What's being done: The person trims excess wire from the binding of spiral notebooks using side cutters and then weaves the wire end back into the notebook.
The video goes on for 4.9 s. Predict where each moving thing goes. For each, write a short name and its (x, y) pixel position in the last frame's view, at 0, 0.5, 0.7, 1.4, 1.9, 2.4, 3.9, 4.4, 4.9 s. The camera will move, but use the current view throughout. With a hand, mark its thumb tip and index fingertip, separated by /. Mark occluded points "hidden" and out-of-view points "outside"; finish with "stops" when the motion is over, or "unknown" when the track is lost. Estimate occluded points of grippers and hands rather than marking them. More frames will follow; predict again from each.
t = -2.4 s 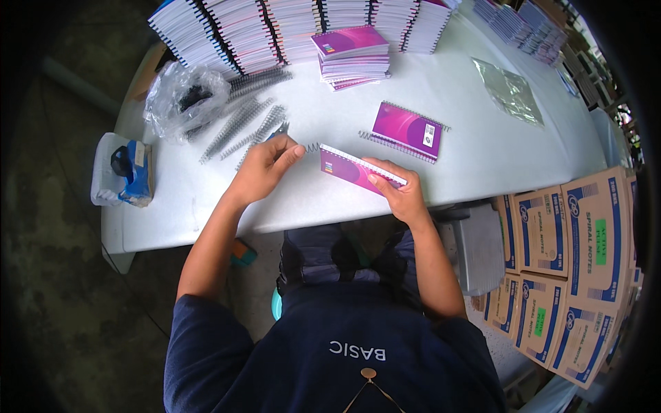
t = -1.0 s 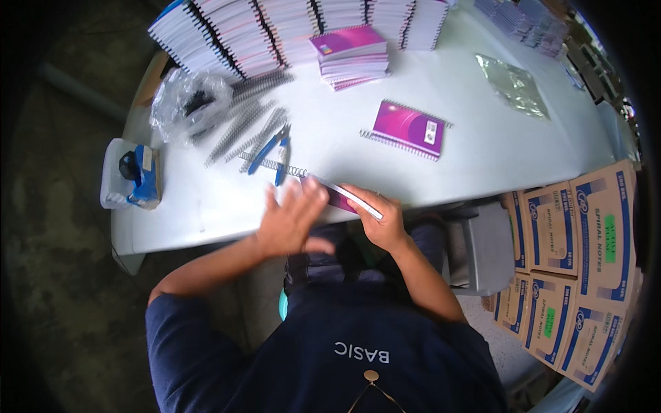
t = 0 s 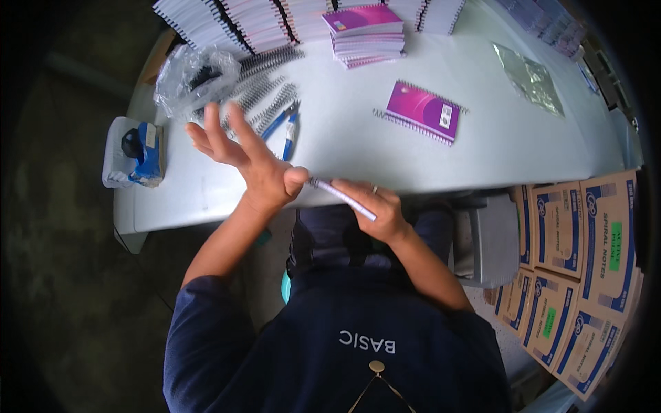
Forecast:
purple notebook: (341, 198) (347, 186) (342, 178) (346, 167) (358, 164) (356, 162) (426, 113) stops
purple notebook: (362, 19) (362, 19) (362, 19) (362, 19) (362, 19) (362, 19) (362, 19) (362, 19) (422, 98)
wire spiral coil: (294, 173) (303, 157) (318, 162) (339, 159) (340, 154) (336, 153) (423, 132) (423, 131) (419, 125)
left hand: (339, 209)/(299, 140) (352, 169)/(315, 133) (345, 255)/(348, 202) (370, 231)/(365, 180) (372, 173)/(379, 161) (380, 169)/(386, 158) (398, 131)/(392, 106) (396, 124)/(392, 97) (369, 99)/(385, 89)
right hand: (350, 194)/(338, 183) (345, 187)/(336, 168) (351, 193)/(340, 168) (354, 173)/(350, 153) (353, 168)/(351, 158) (353, 166)/(352, 155) (441, 138)/(452, 127) (439, 146)/(460, 133) (476, 137)/(445, 124)

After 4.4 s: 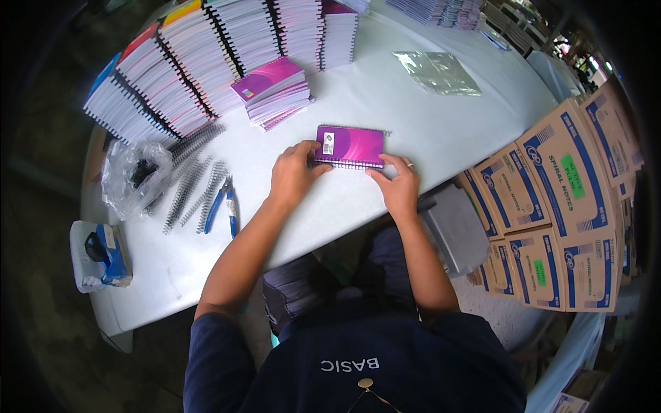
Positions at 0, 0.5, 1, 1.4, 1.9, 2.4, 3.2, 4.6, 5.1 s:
purple notebook: (266, 78) (339, 137) (302, 189) (304, 188) (304, 188) (306, 188) (300, 207) (306, 254) (305, 240)
wire spiral coil: (210, 196) (210, 196) (198, 186) (198, 182) (232, 201) (225, 206) (231, 203) (256, 243) (276, 228)
left hand: (325, 167)/(314, 142) (292, 155)/(304, 141) (213, 181)/(201, 178) (213, 166)/(209, 172) (246, 168)/(248, 198) (248, 167)/(249, 195) (291, 228)/(264, 181) (305, 262)/(238, 212) (305, 235)/(266, 208)
right hand: (370, 172)/(385, 154) (398, 154)/(367, 153) (316, 191)/(308, 169) (314, 192)/(301, 175) (315, 193)/(304, 178) (316, 193)/(303, 177) (312, 212)/(302, 197) (306, 249)/(294, 237) (301, 243)/(293, 227)

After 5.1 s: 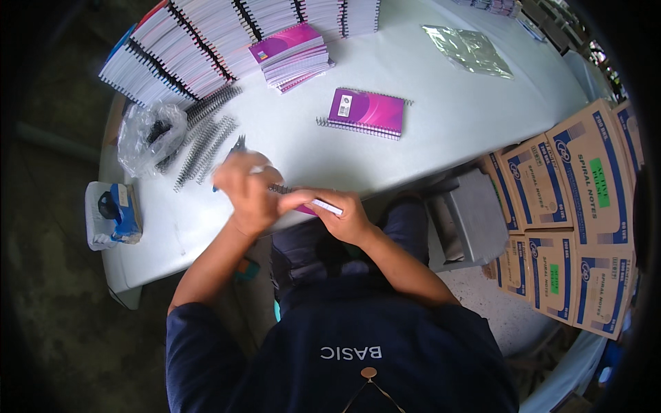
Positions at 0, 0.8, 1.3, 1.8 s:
purple notebook: (310, 204) (290, 193) (298, 193) (294, 179)
wire spiral coil: (274, 187) (270, 183) (281, 184) (292, 177)
left hand: (306, 198)/(267, 167) (334, 250)/(301, 188) (321, 199)/(323, 178) (309, 184)/(307, 173)
right hand: (306, 207)/(298, 190) (301, 204)/(289, 183) (298, 195)/(297, 181) (289, 190)/(292, 181)

